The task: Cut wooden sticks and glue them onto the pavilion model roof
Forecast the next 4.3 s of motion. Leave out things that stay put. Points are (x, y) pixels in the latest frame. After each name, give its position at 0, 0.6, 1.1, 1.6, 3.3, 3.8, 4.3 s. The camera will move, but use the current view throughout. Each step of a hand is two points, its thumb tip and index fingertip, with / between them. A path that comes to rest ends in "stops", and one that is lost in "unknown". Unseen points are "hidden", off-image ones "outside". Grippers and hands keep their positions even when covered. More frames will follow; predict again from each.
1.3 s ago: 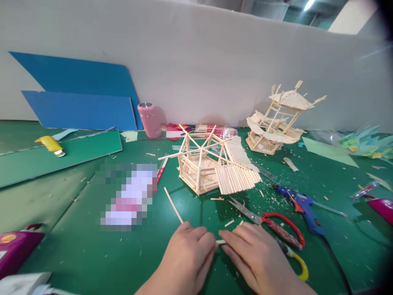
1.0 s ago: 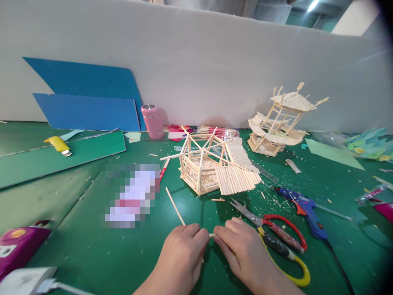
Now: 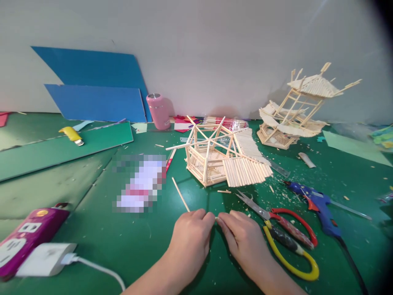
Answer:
red and yellow scissors: (278, 225) (278, 225) (278, 225) (278, 225) hidden hidden (253, 232)
short wooden stick: (217, 219) (229, 230) (236, 222) (233, 220) hidden (220, 203) (219, 203)
left hand: (205, 223)/(210, 235) (225, 232)/(228, 247) (215, 206)/(214, 217) (214, 201)/(219, 213) unknown
right hand: (220, 220)/(218, 230) (231, 229)/(234, 253) (240, 220)/(237, 243) (234, 213)/(226, 216) unknown

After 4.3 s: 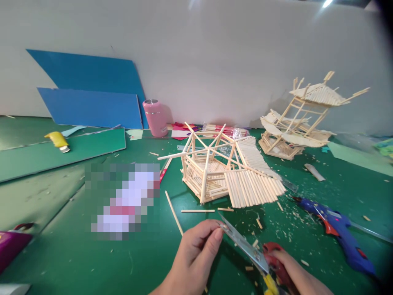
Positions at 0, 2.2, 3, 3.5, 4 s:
red and yellow scissors: (264, 265) (298, 245) (311, 257) stops
short wooden stick: (221, 228) (223, 227) (217, 239) (218, 230) (219, 231)
left hand: (223, 231)/(231, 238) (222, 226)/(226, 238) (220, 223)/(219, 232) (220, 225)/(219, 232) (222, 226)/(219, 233)
right hand: (271, 255)/(260, 262) (301, 265)/(302, 247) (224, 248)/(226, 272) (220, 244)/(227, 268) (217, 245)/(228, 266)

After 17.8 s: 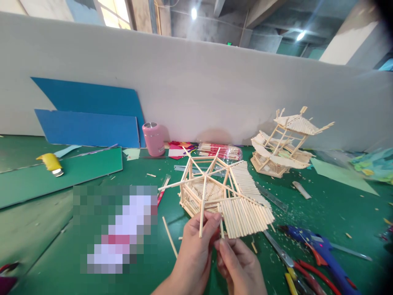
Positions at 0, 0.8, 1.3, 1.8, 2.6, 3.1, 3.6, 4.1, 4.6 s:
short wooden stick: (221, 224) (222, 222) (224, 221) (224, 219) (224, 217) (223, 219) (215, 229) stops
left hand: (221, 213)/(217, 227) (223, 212)/(220, 225) (223, 211)/(221, 223) (224, 211)/(223, 222) (218, 217)/(217, 229) (212, 214)/(207, 212) (205, 219)/(205, 220) (201, 230)/(197, 230) (201, 219)/(207, 218)
right hand: (222, 242)/(215, 251) (223, 240)/(217, 251) (224, 240)/(219, 252) (224, 238)/(219, 250) (225, 236)/(221, 250) (228, 246)/(219, 248) (219, 256)/(211, 252) (216, 254)/(208, 251) (213, 247)/(207, 256)

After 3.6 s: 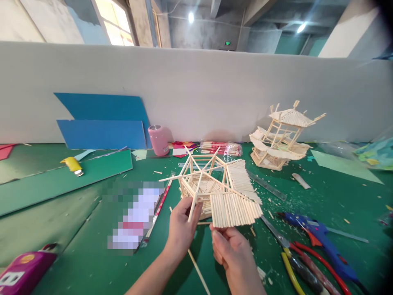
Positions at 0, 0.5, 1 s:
left hand: (204, 204)/(204, 205) (201, 213)/(198, 213) (201, 205)/(206, 204)
right hand: (215, 230)/(210, 230) (212, 227)/(207, 228) (211, 223)/(206, 233)

